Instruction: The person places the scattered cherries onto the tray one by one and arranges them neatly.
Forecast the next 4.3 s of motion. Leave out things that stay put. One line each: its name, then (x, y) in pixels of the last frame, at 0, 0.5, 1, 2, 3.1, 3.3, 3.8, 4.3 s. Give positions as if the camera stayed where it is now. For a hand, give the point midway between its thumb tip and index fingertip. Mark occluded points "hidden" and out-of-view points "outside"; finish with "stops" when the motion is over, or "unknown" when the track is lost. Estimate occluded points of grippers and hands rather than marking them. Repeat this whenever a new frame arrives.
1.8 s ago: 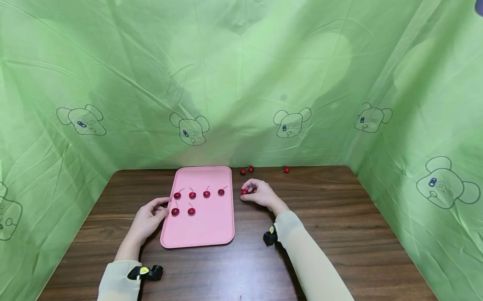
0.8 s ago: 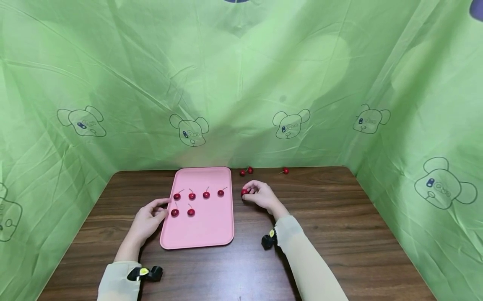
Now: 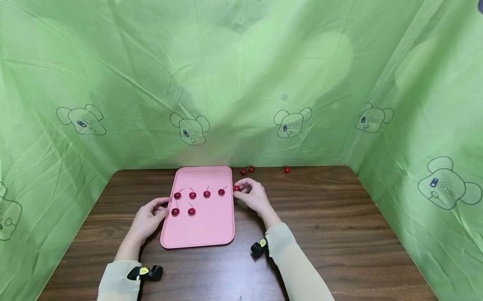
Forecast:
red cherry with stem: (237, 189) (218, 198) (209, 205) (206, 209) stops
right hand: (233, 191) (216, 200) (205, 209) (202, 212) (204, 212) (204, 211) (209, 203) (242, 184)

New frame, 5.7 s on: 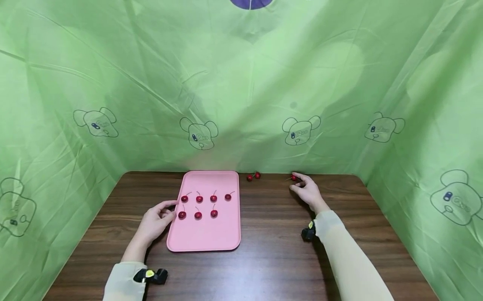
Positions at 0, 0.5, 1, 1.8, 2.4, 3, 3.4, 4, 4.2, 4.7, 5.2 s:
red cherry with stem: (294, 177) (293, 180) (288, 186) (288, 187) (288, 187) (289, 182) (279, 176) (256, 183) (245, 191) (232, 205) (229, 211)
right hand: (292, 180) (292, 181) (290, 183) (285, 188) (287, 189) (287, 184) (276, 179) (253, 186) (242, 193) (229, 207) (225, 214)

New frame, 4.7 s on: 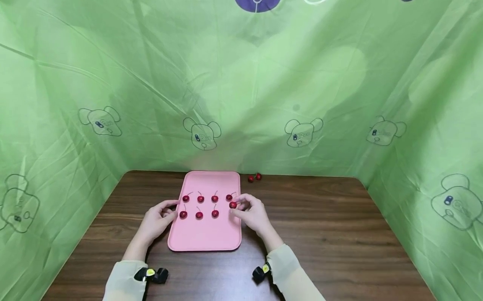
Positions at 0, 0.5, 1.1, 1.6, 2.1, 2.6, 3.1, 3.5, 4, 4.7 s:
red cherry with stem: (233, 205) (230, 211) (229, 214) stops
right hand: (230, 208) (227, 214) (227, 217) (227, 218) (226, 218) (226, 216) (229, 211) (239, 199) (252, 185) (252, 181)

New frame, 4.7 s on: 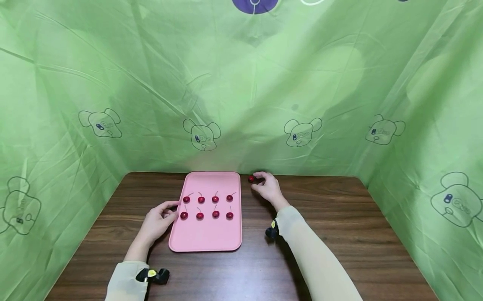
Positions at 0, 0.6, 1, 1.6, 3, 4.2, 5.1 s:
red cherry with stem: (251, 179) (251, 179) (247, 183) (249, 184) (250, 184) (195, 218) (184, 232)
right hand: (252, 181) (249, 182) (245, 185) (246, 186) (247, 186) (191, 221) (180, 236)

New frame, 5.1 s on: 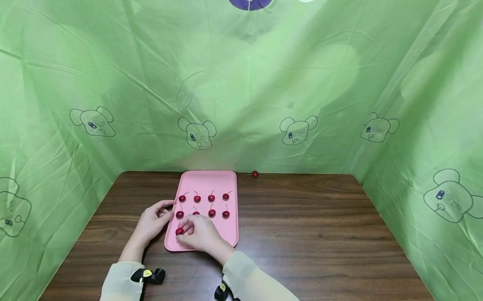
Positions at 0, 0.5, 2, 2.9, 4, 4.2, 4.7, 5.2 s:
red cherry with stem: (255, 174) (255, 174) (255, 174) hidden (255, 175) (254, 175) (247, 180) (245, 181)
right hand: (176, 235) (174, 236) (202, 204) (238, 180) (253, 178) (252, 178) (247, 181) (243, 183)

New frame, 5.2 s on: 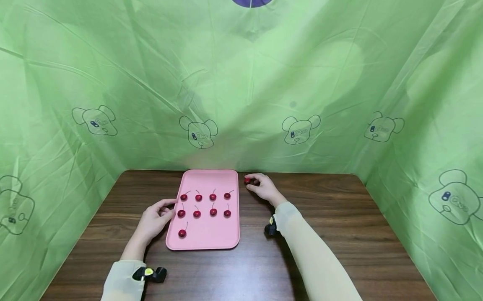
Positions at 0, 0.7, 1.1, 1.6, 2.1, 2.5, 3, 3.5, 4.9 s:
red cherry with stem: (247, 181) (247, 181) (248, 183) (251, 187) (254, 185) (251, 185) (225, 201) (208, 221) (198, 231)
right hand: (245, 182) (244, 183) (245, 184) (247, 189) (250, 187) (248, 187) (223, 204) (205, 224) (195, 235)

